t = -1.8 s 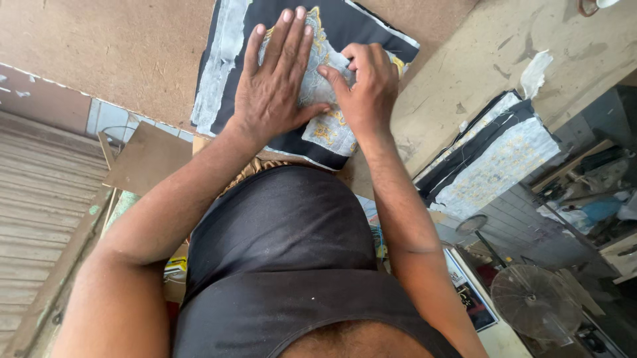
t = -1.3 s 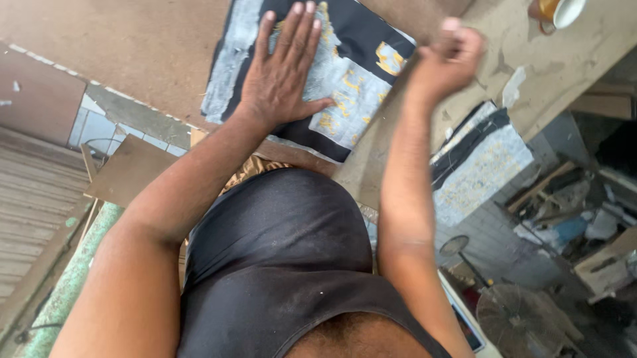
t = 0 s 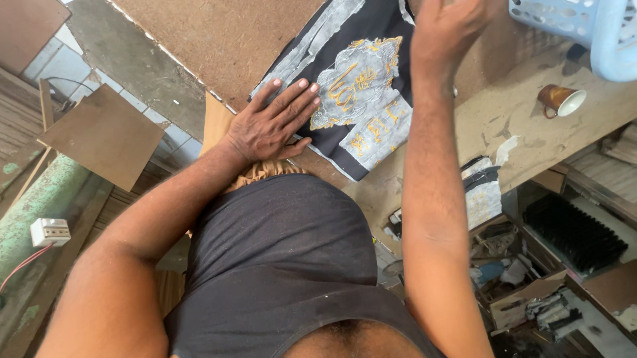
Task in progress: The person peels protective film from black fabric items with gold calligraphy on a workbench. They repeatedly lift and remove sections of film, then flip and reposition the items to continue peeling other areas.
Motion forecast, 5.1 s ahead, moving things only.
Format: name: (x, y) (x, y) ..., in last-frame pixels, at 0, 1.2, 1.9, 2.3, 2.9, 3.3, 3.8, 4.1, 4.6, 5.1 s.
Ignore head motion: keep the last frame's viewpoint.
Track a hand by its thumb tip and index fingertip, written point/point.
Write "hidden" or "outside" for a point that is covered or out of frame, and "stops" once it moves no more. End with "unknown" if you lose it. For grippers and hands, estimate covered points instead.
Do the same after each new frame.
black fabric panel with gold calligraphy: (353, 89) (353, 89) (362, 90) (362, 88) (362, 83) (361, 88) (366, 88) (364, 93) (369, 96) (371, 89)
strip of pale backing film: (309, 45) (309, 45) (309, 45) (309, 45) (309, 45) (286, 62) (292, 62) (292, 64) (331, 71) (315, 50)
left hand: (311, 143)/(320, 99) (337, 59)/(329, 34) (302, 109)/(290, 58) (270, 117)/(266, 51) (270, 122)/(265, 71) (278, 120)/(268, 72) (275, 115)/(273, 79) (277, 114)/(278, 79) (274, 113)/(275, 79) (290, 118)/(299, 100)

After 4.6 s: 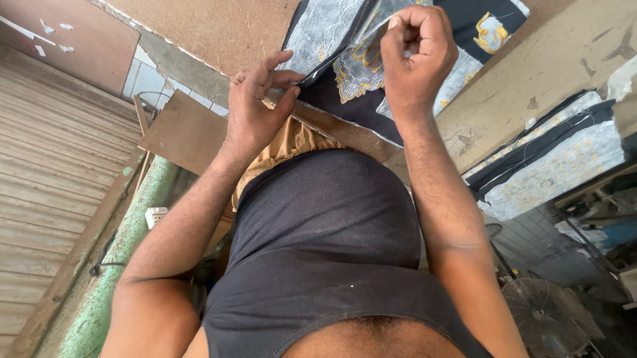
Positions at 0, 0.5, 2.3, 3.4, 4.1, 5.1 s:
black fabric panel with gold calligraphy: (403, 55) (407, 46) (412, 56) (406, 85) (410, 84) (471, 135)
strip of pale backing film: (350, 32) (331, 12) hidden hidden hidden hidden
left hand: (295, 91)/(290, 53) (315, 94)/(321, 73) (336, 93)/(328, 80) (334, 57)/(337, 27) (343, 63)/(356, 29) (374, 96)/(380, 56)
right hand: (390, 22)/(390, 20) (322, 39)/(340, 23) unknown

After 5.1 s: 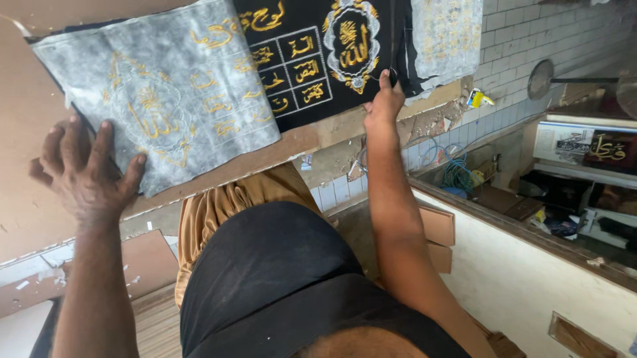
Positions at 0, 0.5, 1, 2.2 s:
black fabric panel with gold calligraphy: (318, 62) (238, 99) (275, 68) (284, 69)
left hand: (140, 161)/(109, 136) (225, 121)/(201, 96) (299, 115)/(318, 79) (101, 176)/(74, 155)
right hand: (383, 69)/(380, 69) (333, 112)/(333, 119) (306, 121)/(321, 84) (144, 192)/(143, 180)

